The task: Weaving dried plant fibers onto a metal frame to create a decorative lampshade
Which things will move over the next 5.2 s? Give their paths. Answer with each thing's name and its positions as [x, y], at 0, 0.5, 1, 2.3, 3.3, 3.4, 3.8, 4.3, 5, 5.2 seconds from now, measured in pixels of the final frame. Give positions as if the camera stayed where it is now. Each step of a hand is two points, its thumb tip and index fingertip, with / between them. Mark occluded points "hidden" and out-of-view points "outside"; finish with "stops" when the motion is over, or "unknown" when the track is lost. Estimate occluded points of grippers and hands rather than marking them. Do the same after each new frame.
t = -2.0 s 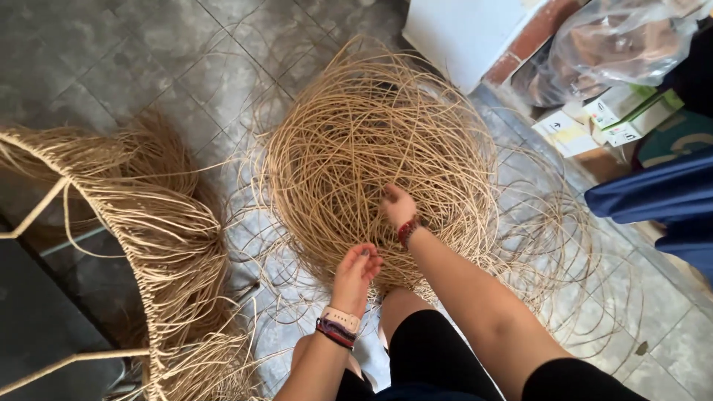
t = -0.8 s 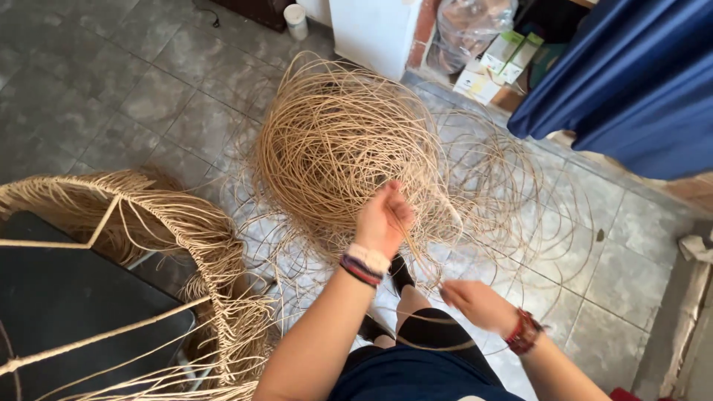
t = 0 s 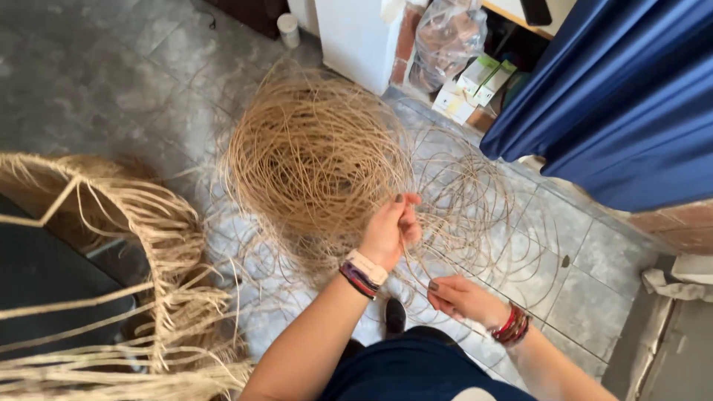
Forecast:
long tan fiber strand: [414, 267] [431, 248] [458, 287] [441, 283] [454, 252] [450, 253] [444, 263] [462, 271] [428, 290] [381, 285]
left hand: [401, 198]/[414, 199] [422, 276]/[428, 251] [433, 304]/[435, 295] [419, 242]/[432, 250] [422, 229]/[445, 228] [422, 236]/[445, 228] [432, 246]/[464, 240] [474, 301]/[455, 300] [411, 318]/[379, 267] [344, 330]/[341, 337]
right hand: [431, 284]/[428, 300] [434, 251]/[433, 274] [468, 244]/[448, 255] [503, 264]/[473, 274] [464, 279]/[444, 290] [457, 273]/[439, 286] [449, 279]/[439, 301] [480, 272]/[470, 276] [480, 270]/[477, 273] [425, 268]/[431, 267]

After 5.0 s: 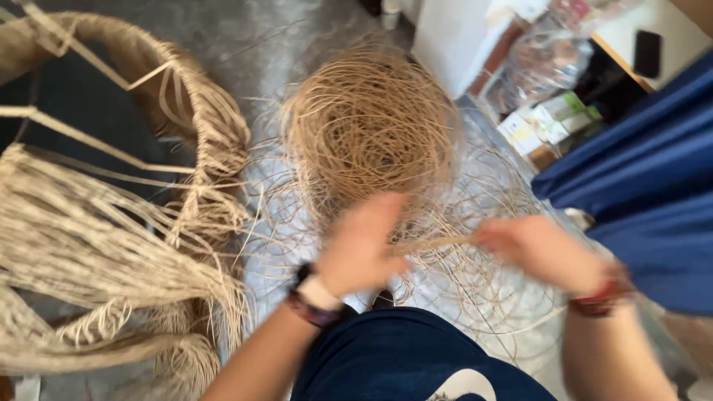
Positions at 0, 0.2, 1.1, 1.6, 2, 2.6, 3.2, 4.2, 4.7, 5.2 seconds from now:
long tan fiber strand: [435, 242] [393, 219] [195, 260] [129, 254] [106, 212] [106, 168] [79, 164] [82, 143] [59, 132] [71, 138]
left hand: [409, 259]/[399, 201] [345, 246]/[339, 253] [200, 277]/[192, 255] [131, 271]/[116, 250] [105, 221]/[90, 217] [101, 181]/[96, 175] [62, 212]/[64, 200] [119, 149]/[135, 148] [61, 132]/[47, 135] [96, 145]/[81, 143]
right hand: [490, 243]/[486, 247] [440, 218]/[446, 222] [198, 256]/[214, 253] [135, 246]/[151, 245] [117, 199]/[116, 209] [112, 149]/[105, 166] [107, 117]/[100, 133] [94, 136]/[81, 147] [77, 122]/[56, 123] [88, 135]/[92, 139]

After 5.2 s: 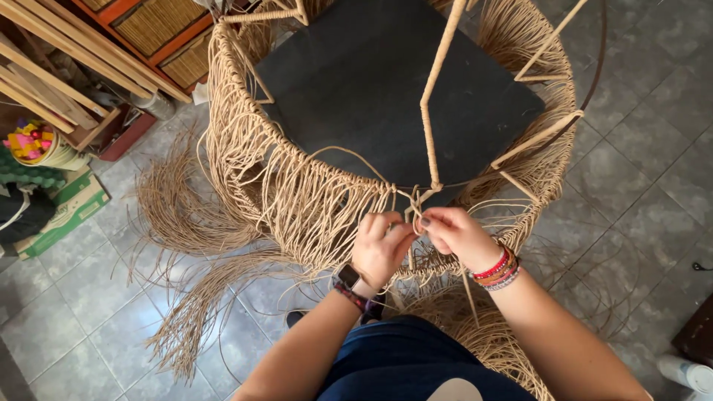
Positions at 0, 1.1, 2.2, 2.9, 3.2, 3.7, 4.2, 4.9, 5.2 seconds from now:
long tan fiber strand: [416, 209] [395, 231] [398, 244] [397, 243] [394, 235] [394, 236] [394, 232] [392, 218] [396, 212]
left hand: [413, 236]/[411, 225] [404, 287]/[404, 292] [402, 283]/[412, 294] [405, 299]/[396, 322] [405, 277]/[413, 285] [403, 311]/[400, 326] [409, 275]/[397, 292] [384, 274]/[369, 270] [399, 224]/[390, 220]
right hand: [424, 223]/[420, 231] [406, 218]/[403, 217] [404, 220]/[397, 215] [409, 219]/[400, 216] [408, 222]/[399, 217] [407, 220]/[396, 220] [403, 221]/[395, 221] [397, 224]/[390, 222] [406, 226]/[394, 228]

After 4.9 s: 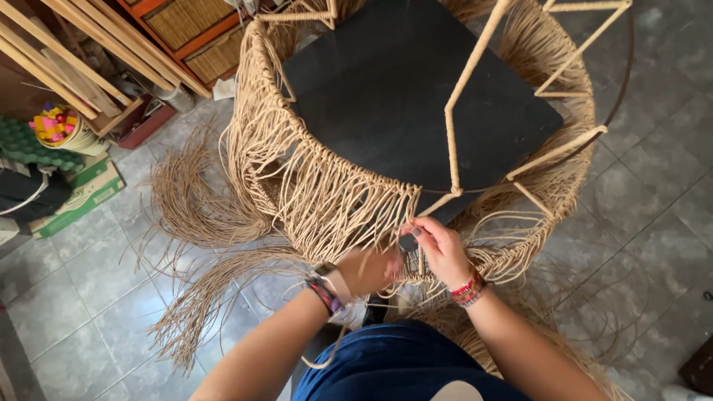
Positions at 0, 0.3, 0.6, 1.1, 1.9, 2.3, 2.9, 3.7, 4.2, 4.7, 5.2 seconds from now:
long tan fiber strand: [408, 223] [413, 216] [428, 207] [414, 194] [400, 228] [345, 229] hidden hidden hidden hidden hidden
left hand: [396, 278]/[381, 273] [415, 228]/[407, 223] [419, 190]/[418, 193] [411, 147]/[406, 152] [401, 251]/[415, 255] [299, 269]/[295, 248] [435, 347]/[445, 351] outside outside outside outside
right hand: [413, 229]/[406, 226] [423, 231]/[410, 232] [437, 223]/[430, 214] [431, 244]/[422, 240] [435, 230]/[432, 221] [420, 191]/[416, 185] [452, 365]/[461, 337] outside outside outside outside

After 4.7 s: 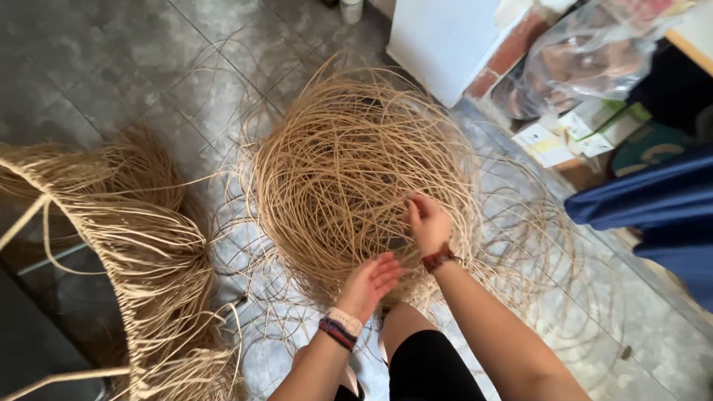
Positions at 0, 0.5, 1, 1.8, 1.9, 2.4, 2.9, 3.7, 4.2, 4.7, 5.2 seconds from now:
long tan fiber strand: [408, 200] [465, 317] outside outside outside outside outside outside outside outside outside
left hand: [375, 260]/[390, 253] [433, 296]/[465, 307] outside outside outside outside outside outside outside outside outside
right hand: [408, 204]/[404, 197] [476, 332]/[469, 301] outside outside outside outside outside outside outside outside outside

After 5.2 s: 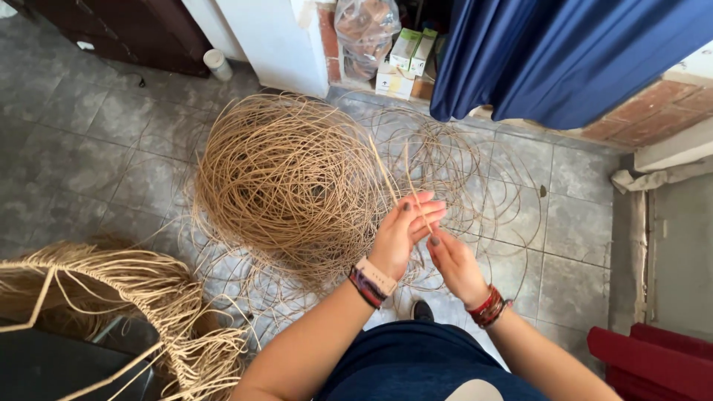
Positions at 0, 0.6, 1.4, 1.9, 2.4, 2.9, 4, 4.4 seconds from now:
long tan fiber strand: [421, 217] [435, 219] [446, 249] [371, 293] [255, 376] outside outside outside
left hand: [411, 204]/[431, 198] [447, 222]/[466, 233] [439, 268]/[434, 245] [380, 308]/[353, 281] [277, 391]/[236, 365] outside outside outside
right hand: [433, 238]/[428, 252] [445, 245]/[438, 239] [460, 254]/[461, 254] [381, 289]/[378, 279] [261, 370]/[264, 357] outside [50, 381]/[60, 394] [29, 378]/[43, 384]

